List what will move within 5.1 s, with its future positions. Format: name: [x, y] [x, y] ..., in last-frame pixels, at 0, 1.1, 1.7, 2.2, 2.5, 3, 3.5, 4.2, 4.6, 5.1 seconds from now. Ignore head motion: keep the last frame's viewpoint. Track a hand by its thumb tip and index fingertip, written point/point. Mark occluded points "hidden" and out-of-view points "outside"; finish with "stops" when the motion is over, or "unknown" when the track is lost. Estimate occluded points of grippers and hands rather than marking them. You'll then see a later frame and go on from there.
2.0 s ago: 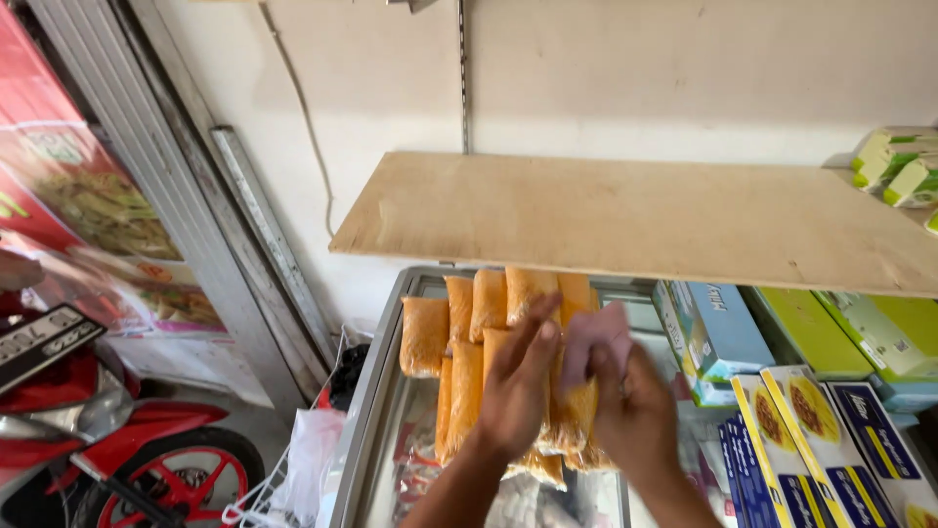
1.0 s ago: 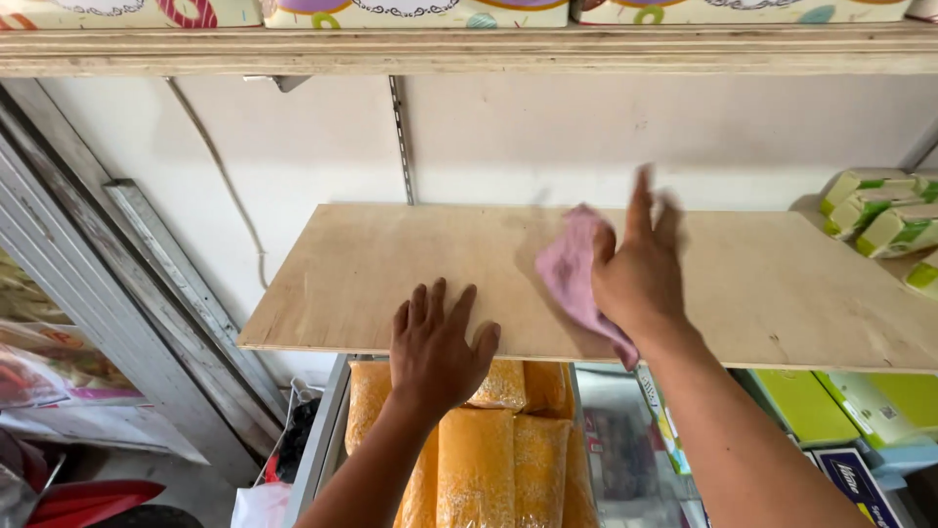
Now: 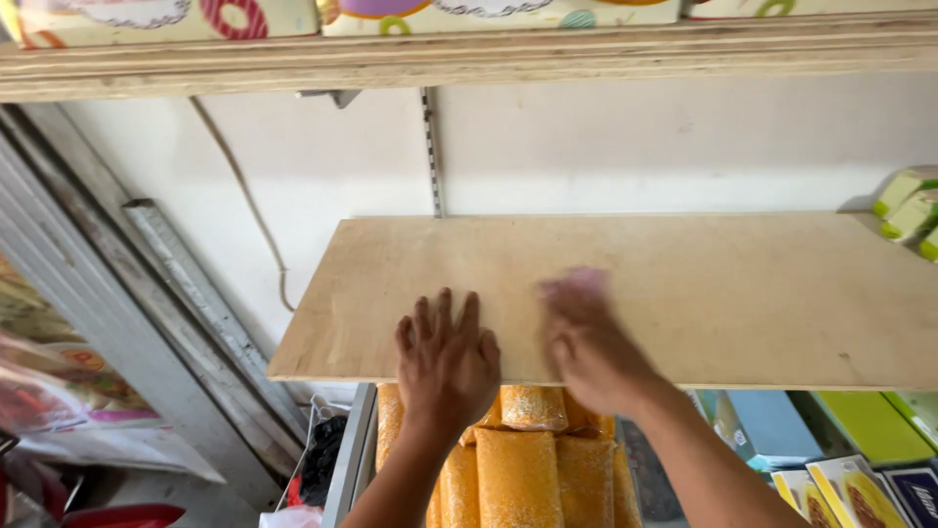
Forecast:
pink cleaning cloth: [576, 290] [679, 317] [757, 263] [566, 284] [550, 282] [554, 261] [529, 246] [500, 227] [443, 230] [370, 234]
left hand: [485, 334]/[466, 294] [489, 334]/[470, 297] [485, 338]/[464, 300] [486, 332]/[466, 293] [493, 336]/[465, 288] [581, 286]/[580, 274] [343, 258]/[355, 243] [507, 242]/[505, 237] [395, 206]/[401, 194] [367, 245]/[363, 253]
right hand: [580, 319]/[569, 307] [744, 235]/[782, 207] [711, 266]/[751, 242] [547, 310]/[550, 313] [602, 267]/[578, 254] [625, 288]/[636, 247] [617, 292]/[622, 262] [596, 295]/[607, 264] stops

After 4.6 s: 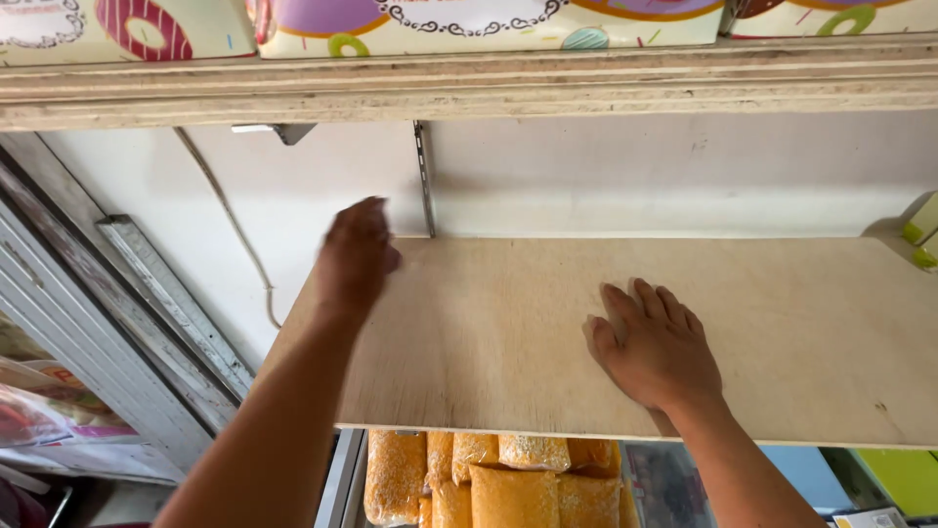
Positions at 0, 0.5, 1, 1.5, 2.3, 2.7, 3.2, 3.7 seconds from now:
pink cleaning cloth: [434, 249] [354, 254] [345, 256] [481, 391] [484, 342] [459, 282] [218, 442] [448, 285]
left hand: [379, 225]/[388, 211] [351, 265]/[348, 272] [372, 265]/[366, 258] [461, 422]/[486, 368] [332, 429]/[207, 386] [319, 433]/[183, 391] [309, 442]/[163, 396] [313, 436]/[155, 400]
right hand: [599, 325]/[612, 288] [596, 325]/[612, 289] [595, 325]/[611, 288] [491, 401]/[495, 325] [446, 389]/[442, 375] [482, 299]/[482, 303] [263, 391]/[246, 404] [379, 314]/[386, 294]

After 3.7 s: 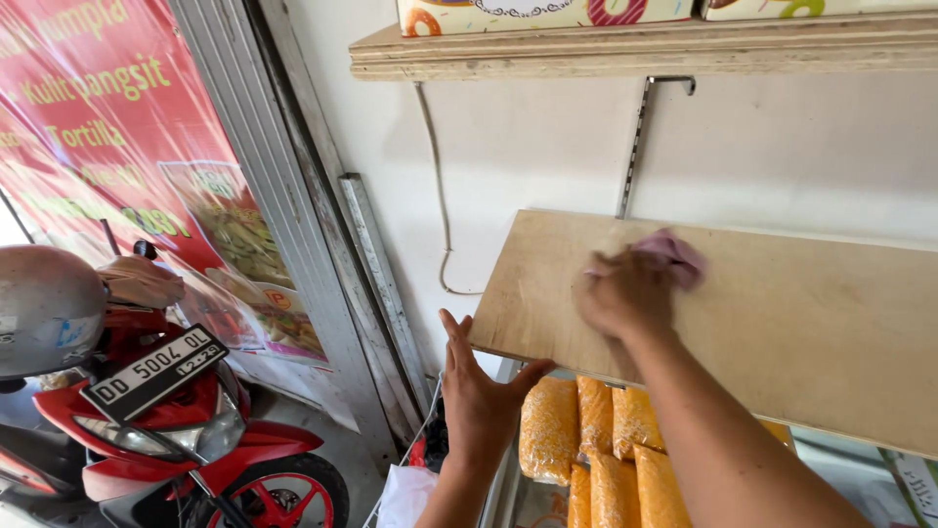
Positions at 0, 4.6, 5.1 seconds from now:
pink cleaning cloth: [667, 258] outside outside
left hand: [550, 365]/[433, 310] [647, 500]/[691, 478] [620, 490]/[669, 472]
right hand: [585, 278]/[587, 262] [745, 525]/[735, 463] outside/[765, 515]

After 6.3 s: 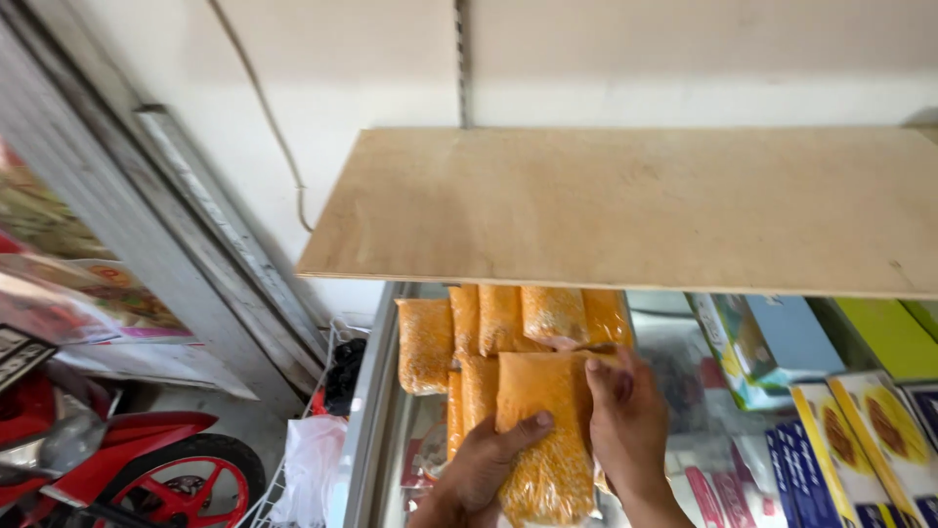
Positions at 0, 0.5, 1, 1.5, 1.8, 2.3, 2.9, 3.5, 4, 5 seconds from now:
pink cleaning cloth: [601, 356] [591, 345] [564, 390] [564, 402] [525, 274] [472, 246] [480, 230] [487, 220] [486, 219] [563, 398]
bag of orange breadcrumbs: [545, 436] [577, 442] [560, 452] [508, 423] [446, 303] [415, 215] [397, 165] [393, 137] [391, 138] [399, 141]
left hand: [549, 420]/[557, 393] [576, 421]/[573, 393] [514, 405]/[541, 407] [496, 399]/[496, 383] [442, 292]/[438, 273] [416, 184]/[373, 180] [428, 214]/[388, 144] [414, 185]/[380, 121] [414, 189]/[379, 125] [520, 435]/[462, 395]
right hand: [591, 367]/[596, 353] [608, 362]/[589, 332] [585, 403]/[568, 377] [597, 367]/[575, 346] [540, 260]/[532, 238] [475, 247]/[469, 227] [470, 245]/[461, 223] [468, 247]/[461, 222] [466, 247]/[459, 222] [552, 398]/[560, 373]

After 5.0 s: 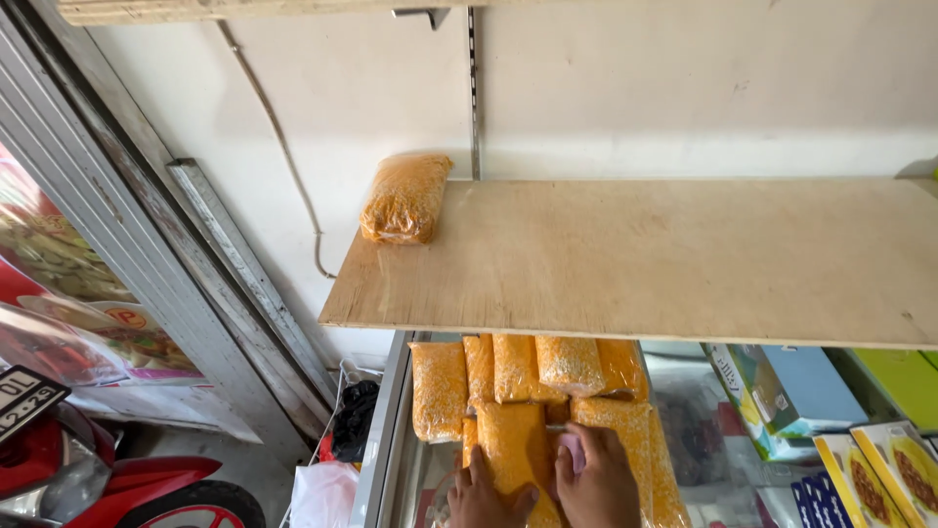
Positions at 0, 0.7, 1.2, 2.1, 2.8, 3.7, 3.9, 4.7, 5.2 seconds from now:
pink cleaning cloth: [572, 449] [586, 486] [599, 522] [537, 491] hidden [587, 501] [588, 492] [593, 454] [643, 507]
bag of orange breadcrumbs: [569, 364] [561, 348] [540, 453] [560, 469] [582, 483] [551, 469] [574, 489] [603, 524] [555, 487]
left hand: [528, 488]/[467, 445] [538, 473]/[477, 429] [512, 417]/[564, 421] [532, 461]/[557, 444] [582, 465]/[553, 432] [516, 434]/[584, 444] [537, 448]/[542, 434] [607, 525]/[598, 486] [551, 474]/[546, 446]
right hand: [560, 449]/[568, 422] [557, 379]/[566, 327] [589, 504]/[586, 439] [580, 524]/[563, 482] [634, 461]/[604, 435] [603, 527]/[592, 489] unknown

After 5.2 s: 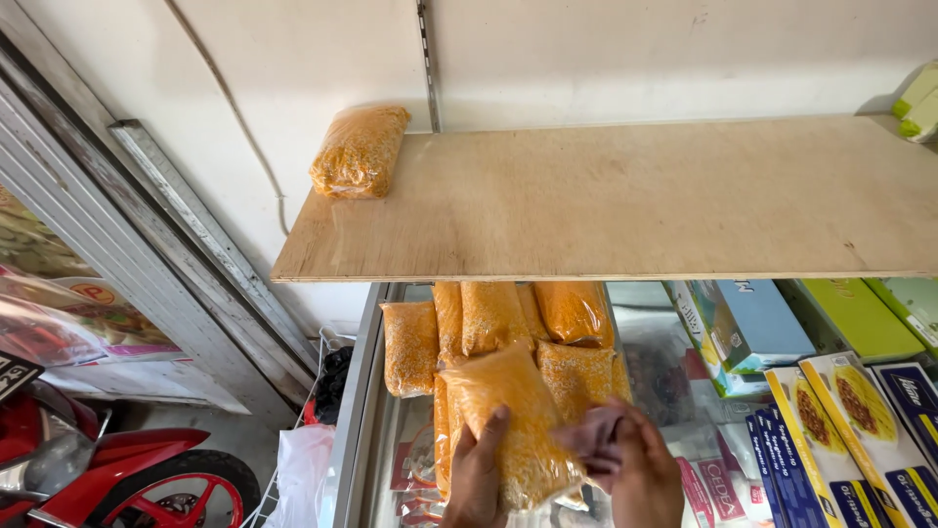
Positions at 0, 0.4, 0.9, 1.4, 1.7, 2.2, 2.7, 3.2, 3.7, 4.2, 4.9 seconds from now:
pink cleaning cloth: [594, 439] [571, 479] [611, 499] [528, 395] [628, 427] [577, 442] [509, 294] [496, 270] [481, 258] [478, 267] [482, 270]
bag of orange breadcrumbs: [511, 425] [481, 390] [554, 468] [559, 468] [559, 457] [489, 323] [436, 219] [416, 167] [410, 160] [414, 149] [415, 150]
left hand: [506, 413]/[505, 390] [485, 388]/[472, 368] [543, 467]/[561, 422] [563, 503]/[556, 425] [548, 502]/[571, 435] [479, 288]/[466, 244] [415, 214]/[399, 196] [419, 279]/[368, 218] [404, 265]/[362, 210] [371, 194]/[355, 143] [353, 194]/[347, 162]
right hand: [603, 419]/[581, 398] [599, 448]/[571, 438] [602, 393]/[576, 402] [550, 418]/[534, 405] [644, 375]/[622, 374] [523, 329]/[506, 327] [451, 227]/[483, 211] [424, 214]/[443, 151] [417, 204]/[437, 141] [430, 193]/[448, 144] [424, 193]/[446, 145]

